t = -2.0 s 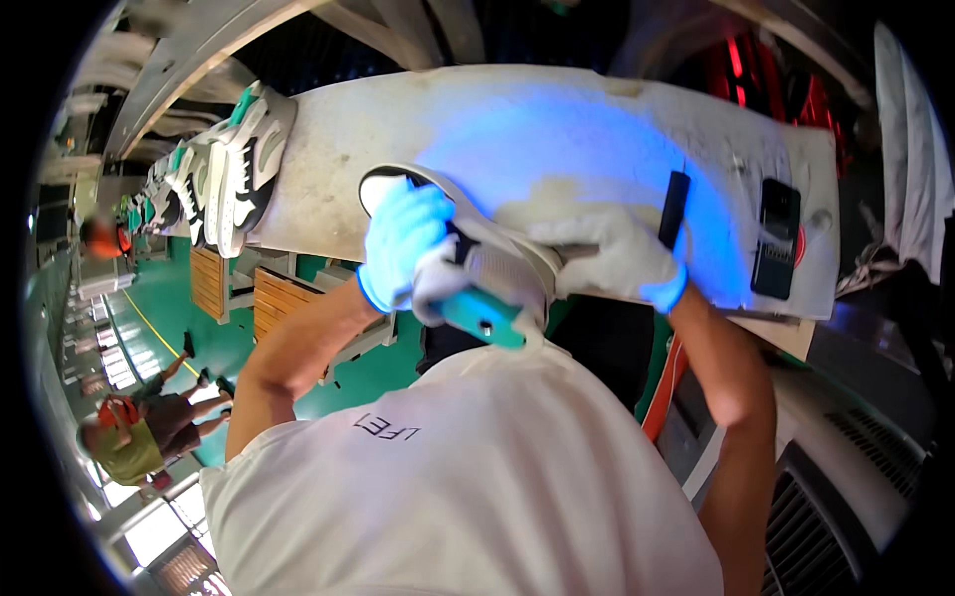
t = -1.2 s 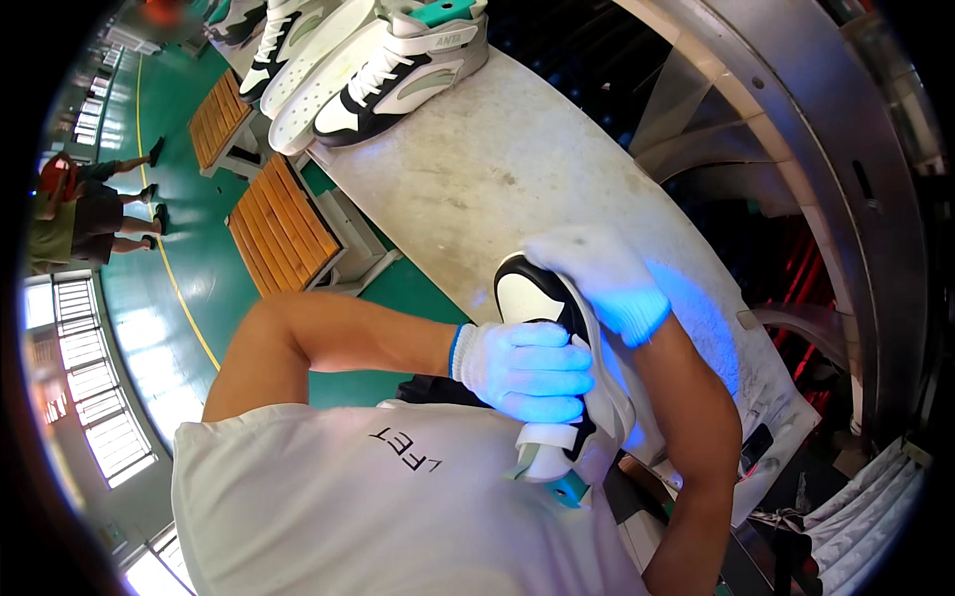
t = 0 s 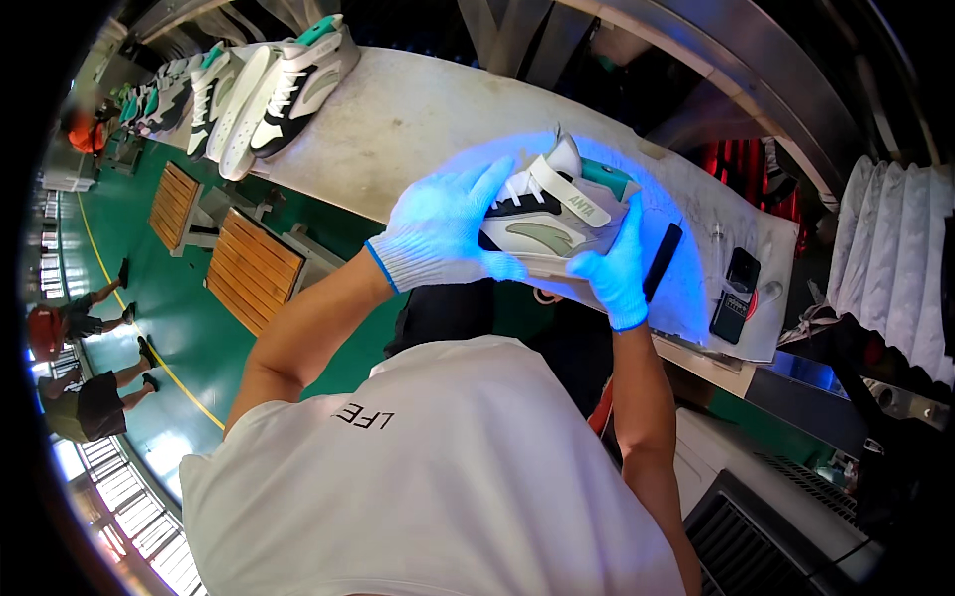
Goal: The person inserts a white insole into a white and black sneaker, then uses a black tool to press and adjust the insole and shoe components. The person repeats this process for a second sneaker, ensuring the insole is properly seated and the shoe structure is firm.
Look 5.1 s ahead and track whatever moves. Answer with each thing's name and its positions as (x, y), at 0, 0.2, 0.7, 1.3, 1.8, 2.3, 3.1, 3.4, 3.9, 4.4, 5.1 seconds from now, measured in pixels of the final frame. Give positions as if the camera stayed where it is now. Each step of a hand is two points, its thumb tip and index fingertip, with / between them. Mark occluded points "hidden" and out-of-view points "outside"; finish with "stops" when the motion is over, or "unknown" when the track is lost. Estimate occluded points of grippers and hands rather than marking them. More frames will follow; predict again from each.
white and black sneaker: (549, 221) (556, 213) (555, 192) (563, 184) (563, 189) (571, 214) hidden hidden hidden hidden hidden
white and black sneaker: hidden hidden hidden hidden hidden hidden hidden hidden (536, 181) (502, 219) (477, 213)
white shoe sole: hidden hidden hidden hidden hidden hidden outside outside outside outside (577, 237)
black hand tool: (661, 261) (661, 261) (666, 249) (605, 274) (645, 266) (650, 273) (658, 286) stops
left hand: (526, 259)/(512, 161) (529, 262)/(509, 168) (523, 238)/(533, 148) (515, 222)/(529, 133) (513, 233)/(525, 149) (513, 253)/(521, 205) (610, 130)/(612, 75) (628, 46)/(622, 34) (434, 161)/(478, 163) (613, 286)/(636, 218) (461, 292)/(493, 288)
right hand: (562, 260)/(622, 183) (549, 266)/(621, 195) (651, 241)/(692, 230) (591, 260)/(597, 266) (629, 259)/(643, 263) (620, 261)/(619, 206) outside outside outside outside (549, 334)/(588, 308)

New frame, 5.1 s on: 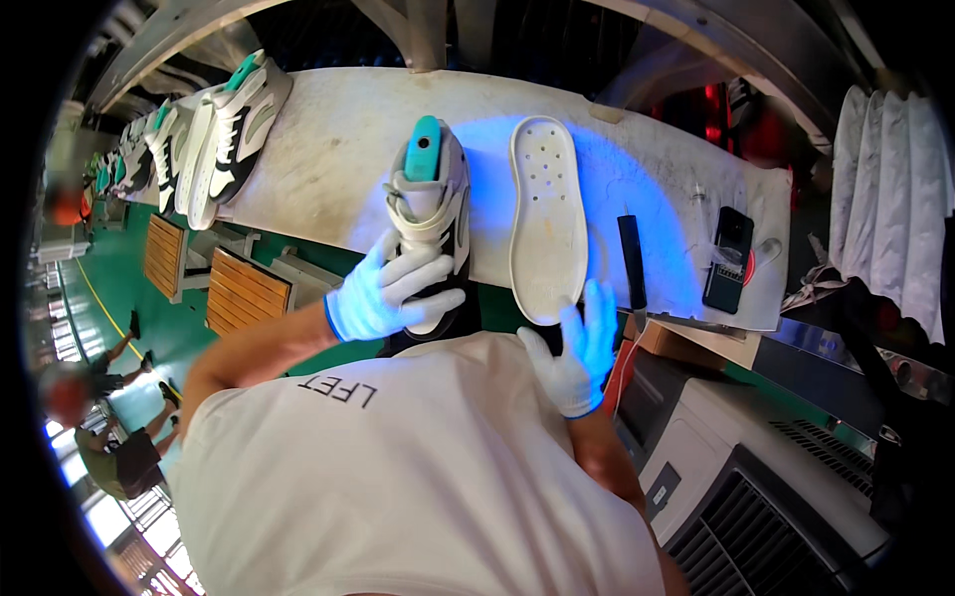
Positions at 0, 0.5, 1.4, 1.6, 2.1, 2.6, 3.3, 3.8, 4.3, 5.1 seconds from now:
white and black sneaker: (428, 216) (423, 224) (423, 219) (421, 219) (424, 218) (427, 218) (521, 254) (560, 270) (560, 265) (533, 312)
white shoe sole: (546, 219) (546, 222) (544, 219) (543, 221) (546, 219) (546, 216) (568, 380) (574, 344) (570, 352) (549, 377)
left hand: (428, 298)/(455, 292) (435, 301)/(446, 288) (430, 292)/(436, 280) (426, 294)/(435, 282) (431, 293)/(435, 280) (437, 298)/(440, 277) (517, 281)/(522, 187) (571, 299)/(570, 227) (537, 323)/(542, 321) (530, 428)/(501, 372)
right hand: (528, 326)/(561, 297) (543, 305)/(591, 280) (551, 294)/(594, 279) (550, 296)/(591, 280) (552, 297)/(593, 276) (551, 297)/(589, 274) (620, 425)/(661, 355) (625, 345)/(654, 285) (629, 367)/(648, 301) (525, 412)/(595, 380)

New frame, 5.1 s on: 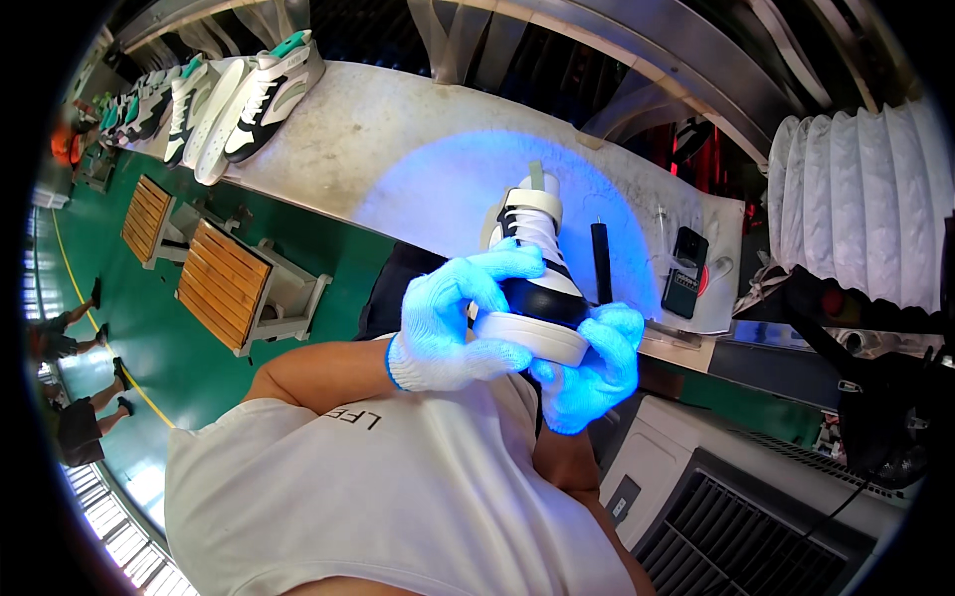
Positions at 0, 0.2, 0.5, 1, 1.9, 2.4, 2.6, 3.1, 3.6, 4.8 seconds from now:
white and black sneaker: (530, 261) (530, 259) (533, 259) (529, 266) (518, 231) (503, 223) (495, 223) (488, 210) (485, 200) (497, 227)
white shoe sole: (531, 338) (531, 336) (534, 339) (509, 335) (486, 288) (461, 266) (462, 256) (457, 250) (452, 232) (482, 274)
left hand: (522, 364)/(499, 310) (522, 361)/(498, 309) (520, 366)/(503, 304) (475, 371)/(532, 274) (475, 273)/(482, 225) (473, 284)/(484, 225) (467, 266)/(466, 201) (448, 253)/(453, 191) (451, 247)/(448, 177) (490, 319)/(481, 216)
right hand: (513, 359)/(578, 323) (515, 361)/(577, 325) (525, 368)/(578, 335) (478, 339)/(555, 283) (434, 294)/(513, 239) (422, 283)/(496, 226) (433, 275)/(511, 227) (439, 272)/(507, 223) (433, 255)/(492, 200) (472, 315)/(539, 257)

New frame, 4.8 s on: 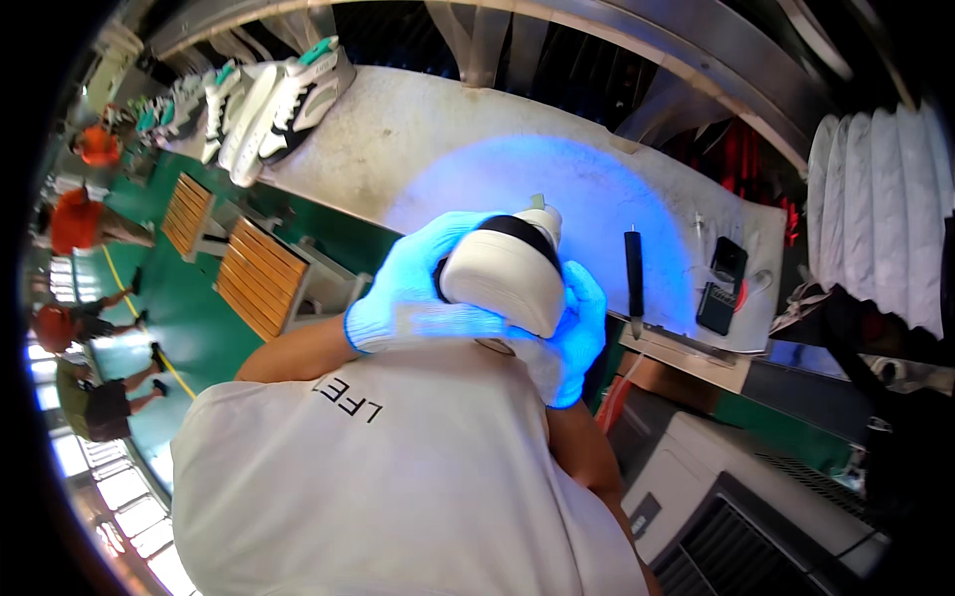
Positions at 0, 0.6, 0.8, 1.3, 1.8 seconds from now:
white and black sneaker: (519, 235) (546, 295) (506, 290) (520, 289) (528, 235)
white shoe sole: (503, 283) (544, 351) (502, 348) (516, 351) (535, 292)
left hand: (504, 330)/(501, 224) (523, 365)/(500, 311) (500, 376)/(477, 317) (515, 382)/(497, 312) (550, 304)/(570, 257)
right hand: (493, 324)/(566, 266) (551, 380)/(620, 279) (474, 383)/(541, 295) (514, 400)/(594, 313) (561, 324)/(596, 265)

